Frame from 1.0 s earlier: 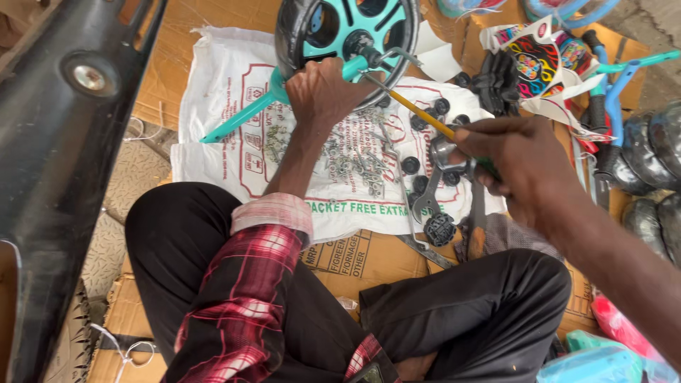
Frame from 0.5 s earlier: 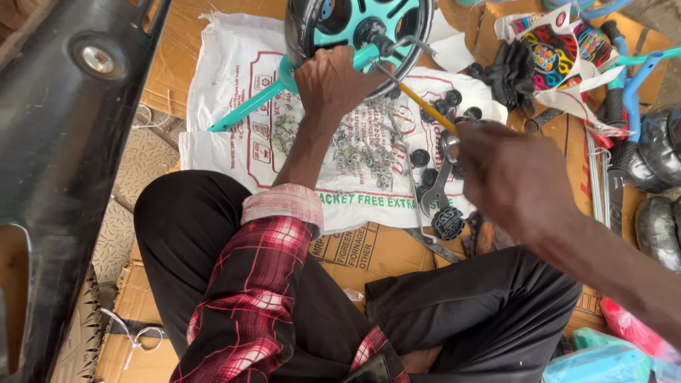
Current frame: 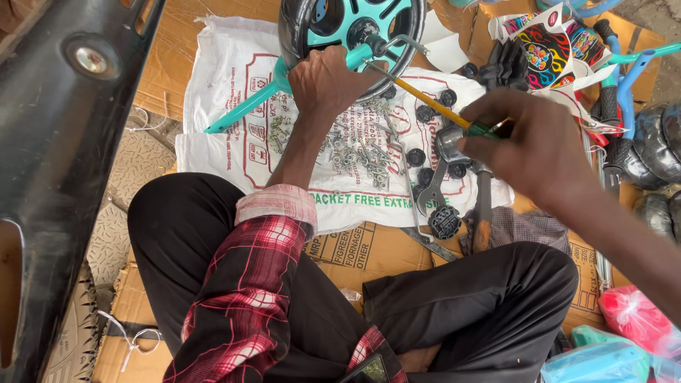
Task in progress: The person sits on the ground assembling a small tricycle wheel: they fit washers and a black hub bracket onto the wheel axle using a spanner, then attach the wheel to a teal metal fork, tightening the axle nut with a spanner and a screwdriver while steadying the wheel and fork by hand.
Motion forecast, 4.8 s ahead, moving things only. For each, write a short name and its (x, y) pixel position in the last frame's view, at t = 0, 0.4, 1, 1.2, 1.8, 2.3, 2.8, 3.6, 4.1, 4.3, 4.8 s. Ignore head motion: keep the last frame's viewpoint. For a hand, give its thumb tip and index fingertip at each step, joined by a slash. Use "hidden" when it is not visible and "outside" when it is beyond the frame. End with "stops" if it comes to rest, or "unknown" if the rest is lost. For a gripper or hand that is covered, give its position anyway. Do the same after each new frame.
right hand: (467, 143)/(471, 120) (456, 135)/(453, 131) (471, 159)/(463, 116) (454, 137)/(456, 123) (472, 154)/(460, 113) (463, 137)/(466, 123) (457, 142)/(457, 131) (457, 151)/(457, 126) (450, 147)/(457, 132) (480, 143)/(471, 108) (466, 126)/(461, 126)

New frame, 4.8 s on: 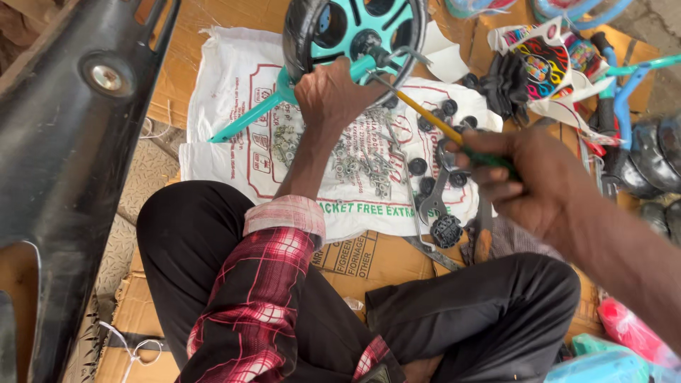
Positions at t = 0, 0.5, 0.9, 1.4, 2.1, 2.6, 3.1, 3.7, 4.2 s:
yellow screwdriver with green handle: (444, 128) (434, 125) (445, 124) (439, 122) (448, 123) (454, 111) (444, 114) (451, 120) (446, 121)
left hand: (390, 80)/(347, 82) (387, 76)/(350, 79) (389, 79)/(348, 82) (388, 81)/(346, 82) (379, 81)/(347, 79) (386, 86)/(351, 81) (399, 83)/(356, 82) (392, 80)/(353, 78) (398, 75)/(360, 73)
right hand: (471, 139)/(465, 139) (470, 168)/(466, 130) (475, 131)/(466, 134) (480, 166)/(472, 132) (471, 161)/(477, 140) (507, 153)/(487, 114) (469, 147)/(466, 131) (482, 154)/(486, 133) (476, 153)/(470, 139)

